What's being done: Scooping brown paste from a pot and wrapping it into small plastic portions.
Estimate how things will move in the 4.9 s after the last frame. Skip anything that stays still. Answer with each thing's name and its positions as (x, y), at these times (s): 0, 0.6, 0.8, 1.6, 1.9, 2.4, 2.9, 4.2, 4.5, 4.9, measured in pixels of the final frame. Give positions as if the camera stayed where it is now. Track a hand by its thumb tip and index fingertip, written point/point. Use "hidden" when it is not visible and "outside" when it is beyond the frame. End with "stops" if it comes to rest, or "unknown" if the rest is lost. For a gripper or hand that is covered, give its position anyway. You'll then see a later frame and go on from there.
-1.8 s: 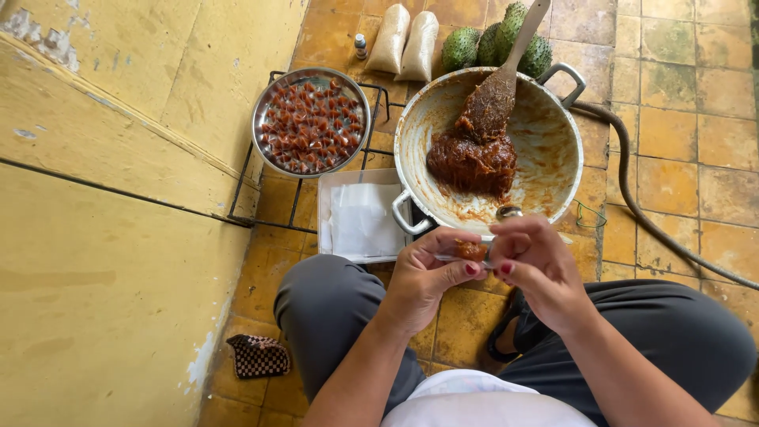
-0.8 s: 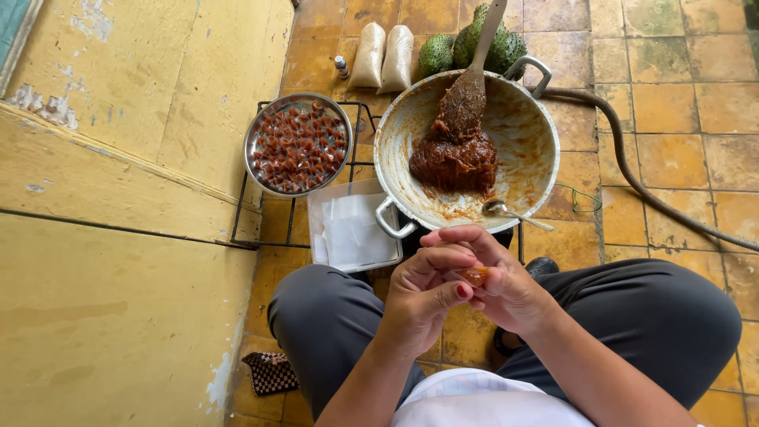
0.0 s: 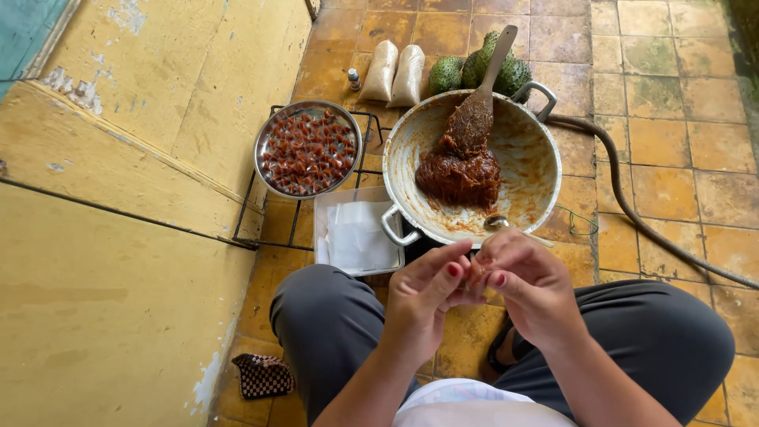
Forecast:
small plastic wrapper with brown paste: (477, 273) (476, 283) (476, 274) (472, 262) (476, 268) (481, 258) (482, 261) (479, 255) (479, 252) (465, 241)
left hand: (455, 270)/(466, 247) (464, 268)/(464, 270) (461, 261)/(464, 261) (462, 268)/(463, 252) (466, 273)/(469, 256) (474, 271)/(472, 259) (480, 279)/(475, 258) (474, 271)/(471, 258) (475, 268)/(472, 259) (449, 241)/(451, 221)
right hand: (493, 279)/(496, 274) (488, 267)/(484, 273) (488, 260)/(484, 256) (485, 269)/(483, 256) (491, 275)/(486, 256) (493, 271)/(492, 261) (501, 269)/(495, 263) (491, 266)/(492, 257) (488, 265)/(486, 257) (488, 246)/(474, 225)

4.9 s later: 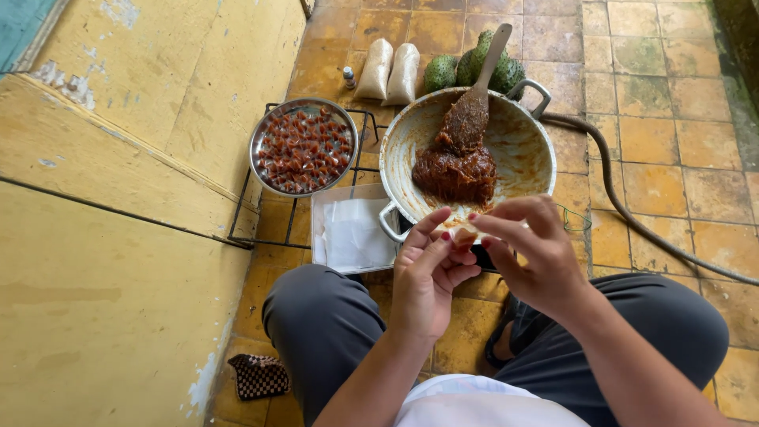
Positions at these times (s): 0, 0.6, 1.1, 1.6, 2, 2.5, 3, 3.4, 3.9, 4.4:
small plastic wrapper with brown paste: (464, 236) (461, 238) (455, 239) (460, 239) (475, 248) (480, 258) (462, 256) (287, 180) hidden hidden
left hand: (447, 236)/(449, 216) (453, 242)/(457, 225) (452, 241)/(456, 220) (453, 244)/(456, 221) (470, 256)/(467, 238) (473, 272)/(472, 267) (448, 260)/(449, 251) (275, 182)/(280, 170) (356, 251)/(346, 232) (351, 243)/(341, 244)
right hand: (486, 240)/(472, 219) (481, 230)/(477, 242) (482, 243)/(485, 227) (478, 241)/(480, 250) (490, 261)/(489, 245) (490, 270)/(487, 265) (483, 262)/(482, 250) (490, 266)/(485, 256) (521, 224)/(521, 217) (534, 241)/(533, 228)

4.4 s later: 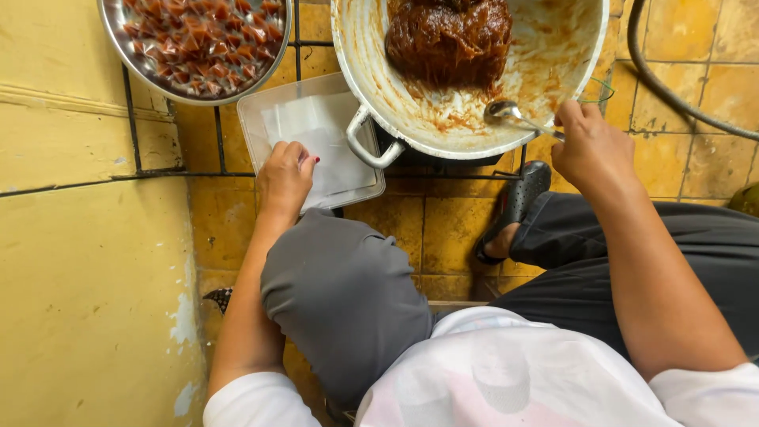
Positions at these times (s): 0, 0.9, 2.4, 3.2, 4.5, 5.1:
metal spoon: (527, 122) (466, 108) (448, 67) (451, 91) stops
small plastic wrapper with brown paste: (311, 151) (287, 155) (383, 135) (368, 165) stops
left hand: (316, 159)/(303, 162) (249, 164)/(261, 114) (373, 165)/(340, 89) (362, 171)/(364, 175) (369, 165)/(369, 170) (368, 165)/(368, 171)
right hand: (563, 145)/(562, 125) (458, 151)/(461, 147) (411, 135)/(420, 146) (475, 111)/(457, 91) (470, 100)/(453, 91) (472, 98)/(454, 91)

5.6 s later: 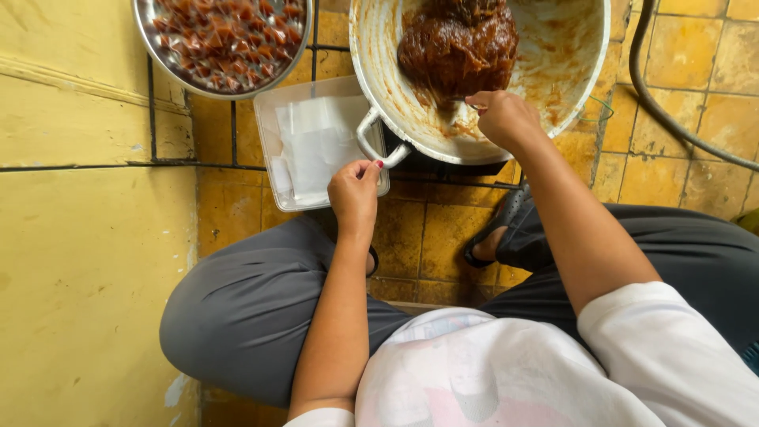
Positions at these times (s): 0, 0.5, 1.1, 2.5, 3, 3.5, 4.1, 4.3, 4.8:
metal spoon: (471, 103) (464, 102) (471, 101) (498, 146) (509, 189) (527, 191) (580, 153) (571, 76) (518, 117)
small plastic wrapper with brown paste: (378, 161) (378, 163) (379, 161) (447, 156) (461, 185) (468, 189) (459, 175) (459, 165) (463, 158)
left hand: (379, 164)/(379, 170) (378, 165)/(377, 171) (380, 164)/(378, 171) (450, 187)/(433, 137) (464, 209)/(428, 142) (463, 205)/(432, 144) (455, 191)/(419, 133) (440, 183)/(414, 136) (437, 169)/(439, 147)
right hand: (484, 110)/(465, 102) (481, 112)/(464, 104) (485, 117)/(473, 105) (520, 197)/(520, 157) (518, 211)/(518, 191) (540, 206)/(542, 194) (590, 173)/(589, 158) (582, 101)/(581, 82) (520, 133)/(496, 125)

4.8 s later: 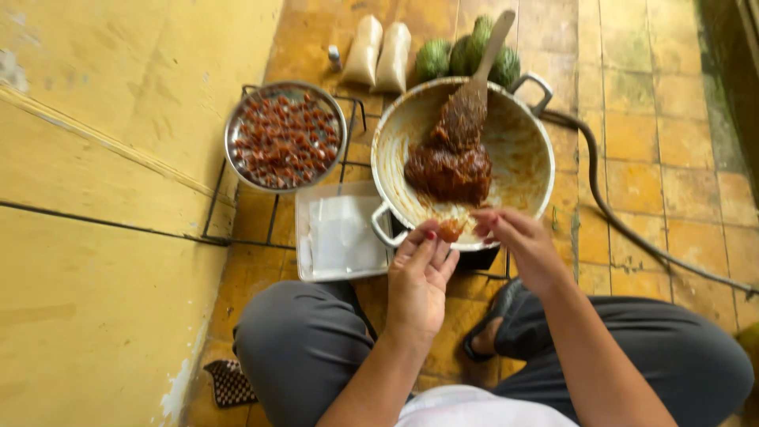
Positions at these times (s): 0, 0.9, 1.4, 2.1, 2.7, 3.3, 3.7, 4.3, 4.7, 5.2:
small plastic wrapper with brown paste: (449, 230) (493, 261) (507, 295) (533, 331) (528, 295) (512, 302) (500, 276) (503, 286) (514, 296) (512, 289)
left hand: (430, 236)/(432, 223) (475, 273)/(479, 241) (515, 317)/(507, 281) (531, 353)/(528, 312) (512, 326)/(519, 286) (497, 286)/(499, 282) (481, 273)/(491, 259) (489, 295)/(490, 276) (506, 313)/(505, 296) (504, 299)/(490, 251)
right hand: (491, 217)/(475, 214) (525, 261)/(495, 247) (530, 307)/(530, 309) (575, 343)/(510, 264) (540, 314)/(543, 305) (528, 284)/(524, 291) (511, 292)/(511, 269) (515, 297)/(518, 284) (529, 309)/(527, 294) (538, 285)/(515, 268)

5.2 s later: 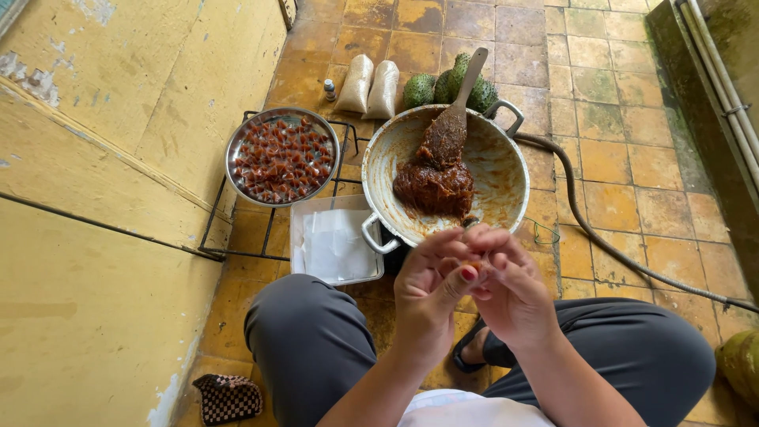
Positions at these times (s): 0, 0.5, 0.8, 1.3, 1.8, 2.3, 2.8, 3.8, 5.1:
small plastic wrapper with brown paste: (477, 266) (478, 257) (477, 258) (469, 242) (456, 237) (461, 240) (478, 254) (472, 263) hidden
left hand: (470, 273)/(458, 234) (478, 280)/(475, 267) (479, 280)/(476, 276) (452, 249)/(459, 232) (444, 246)/(443, 227) (450, 248)/(451, 229) (473, 268)/(472, 253) (463, 268)/(462, 257) (327, 257)/(327, 251)
right hand: (498, 261)/(479, 248) (494, 274)/(493, 267) (497, 278)/(491, 274) (481, 250)/(478, 234) (472, 238)/(468, 234) (477, 233)/(475, 239) (487, 268)/(486, 256) (492, 274)/(488, 253) (499, 251)/(500, 242)

